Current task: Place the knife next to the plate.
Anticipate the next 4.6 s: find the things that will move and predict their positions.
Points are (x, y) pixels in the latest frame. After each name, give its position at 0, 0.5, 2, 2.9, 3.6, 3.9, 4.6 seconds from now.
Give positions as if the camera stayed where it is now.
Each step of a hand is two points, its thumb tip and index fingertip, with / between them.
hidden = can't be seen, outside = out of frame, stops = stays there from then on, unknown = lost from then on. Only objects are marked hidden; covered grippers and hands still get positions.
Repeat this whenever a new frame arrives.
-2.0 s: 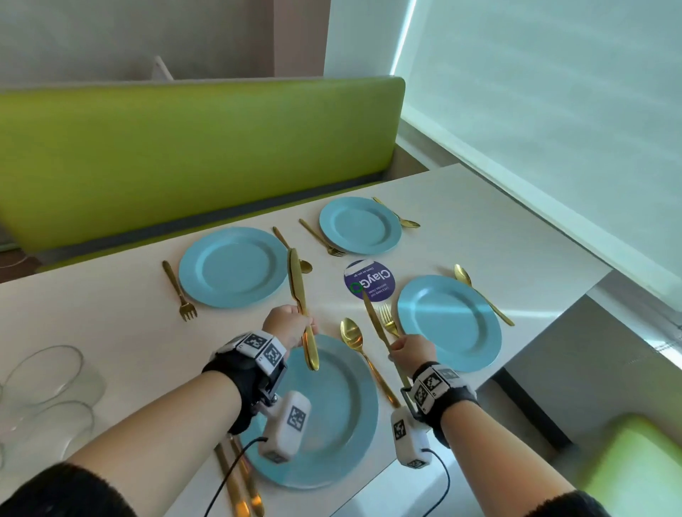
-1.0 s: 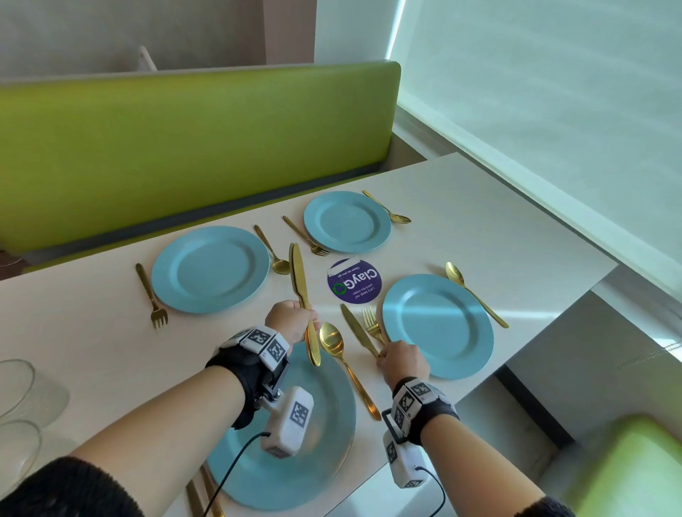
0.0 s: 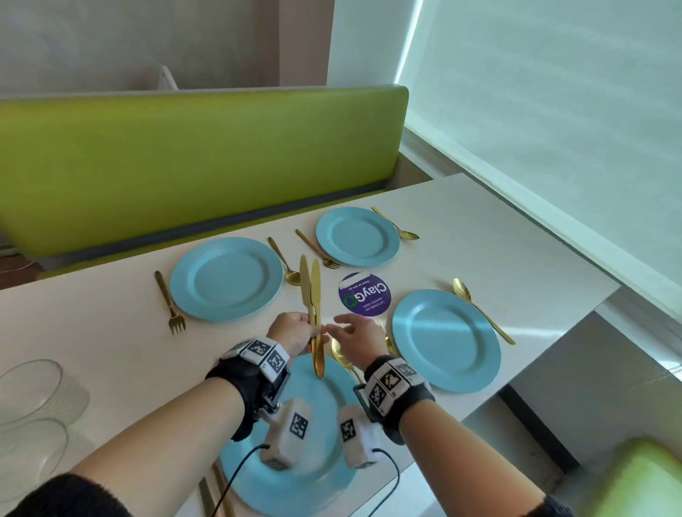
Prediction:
gold knife: (317, 314) (281, 308) (302, 247) (305, 242) (315, 258) stops
gold knife: (309, 305) (276, 313) (237, 248) (238, 249) (233, 262) (209, 289) (147, 320)
left hand: (322, 330)/(322, 326) (284, 315)/(287, 321) (244, 252)/(246, 252) (246, 252)/(249, 253) (231, 272)/(234, 261) (203, 302)/(193, 281) (49, 294)/(39, 295)
right hand: (330, 325)/(333, 318) (295, 347)/(287, 339) (313, 245)/(314, 248) (318, 243)/(318, 247) (257, 260)/(247, 252) (215, 304)/(207, 304) (144, 325)/(150, 321)

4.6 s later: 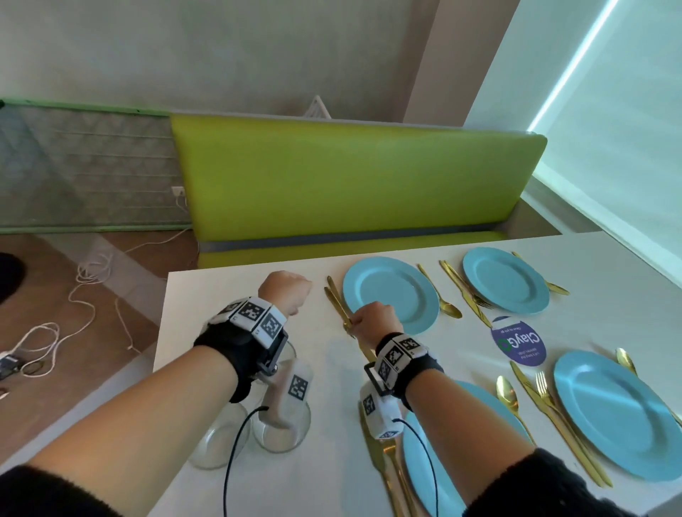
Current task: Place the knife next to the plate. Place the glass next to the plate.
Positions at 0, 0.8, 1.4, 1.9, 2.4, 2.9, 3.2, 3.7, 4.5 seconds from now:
gold knife: (350, 323) (330, 310) (330, 305) (335, 319) stops
clear drinking glass: (281, 424) (281, 424) (281, 424) (281, 424) (281, 424) (281, 424) (281, 425) (335, 405) (554, 310)
clear drinking glass: (218, 437) (218, 437) (218, 437) (218, 437) (218, 437) (218, 437) (217, 441) (251, 439) (501, 293)
left hand: (306, 288)/(310, 288) (292, 276)/(293, 277) (282, 276)/(282, 278) (305, 292)/(305, 296) (336, 471)/(329, 484) (249, 478)/(170, 447) (249, 468)/(198, 420) (276, 467)/(244, 414) (519, 312)/(482, 282)
right hand: (348, 327)/(348, 325) (337, 311)/(339, 312) (337, 305)/(338, 307) (350, 326)/(352, 335) (343, 434)/(346, 416) (287, 472)/(318, 400) (262, 465)/(300, 398) (316, 432)/(350, 389) (536, 320)/(562, 307)

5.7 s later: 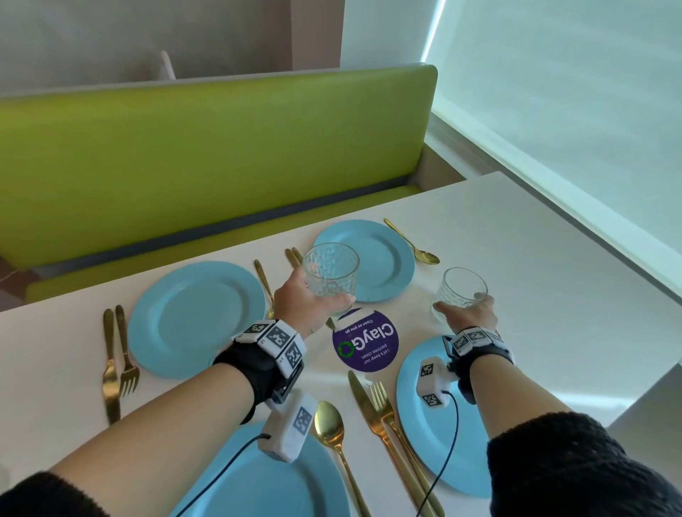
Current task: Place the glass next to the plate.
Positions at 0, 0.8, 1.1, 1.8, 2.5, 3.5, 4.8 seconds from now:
clear drinking glass: (330, 276) (338, 276) (354, 297) (368, 332) stops
clear drinking glass: outside outside outside outside outside outside (260, 370)
clear drinking glass: hidden hidden hidden hidden hidden outside (53, 387)
left hand: (353, 295)/(322, 268) (359, 297)/(330, 269) (376, 325)/(343, 287) (377, 363)/(354, 313) (294, 377)/(276, 346) outside (101, 408)/(72, 349)
right hand: (438, 303)/(475, 297) (435, 304)/(479, 296) (450, 314)/(510, 288) (441, 325)/(502, 298) (411, 354)/(430, 349) outside (231, 389)/(293, 361)

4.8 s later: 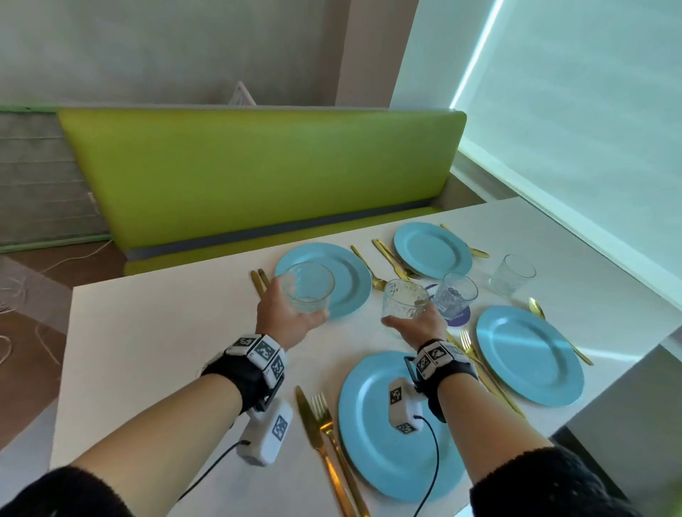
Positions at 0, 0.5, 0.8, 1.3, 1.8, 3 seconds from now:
clear drinking glass: (404, 305) (415, 307) (414, 307) (419, 310) stops
clear drinking glass: (307, 291) (336, 292) (339, 289) (336, 288) (340, 297) (327, 345)
left hand: (329, 310)/(293, 277) (355, 309)/(321, 278) (358, 306)/(324, 276) (355, 305)/(321, 275) (358, 318)/(325, 284) (342, 368)/(314, 331)
right hand: (384, 317)/(416, 305) (399, 320)/(429, 308) (397, 322)/(426, 309) (397, 323)/(433, 314) (408, 340)/(447, 312) (418, 352)/(447, 327)

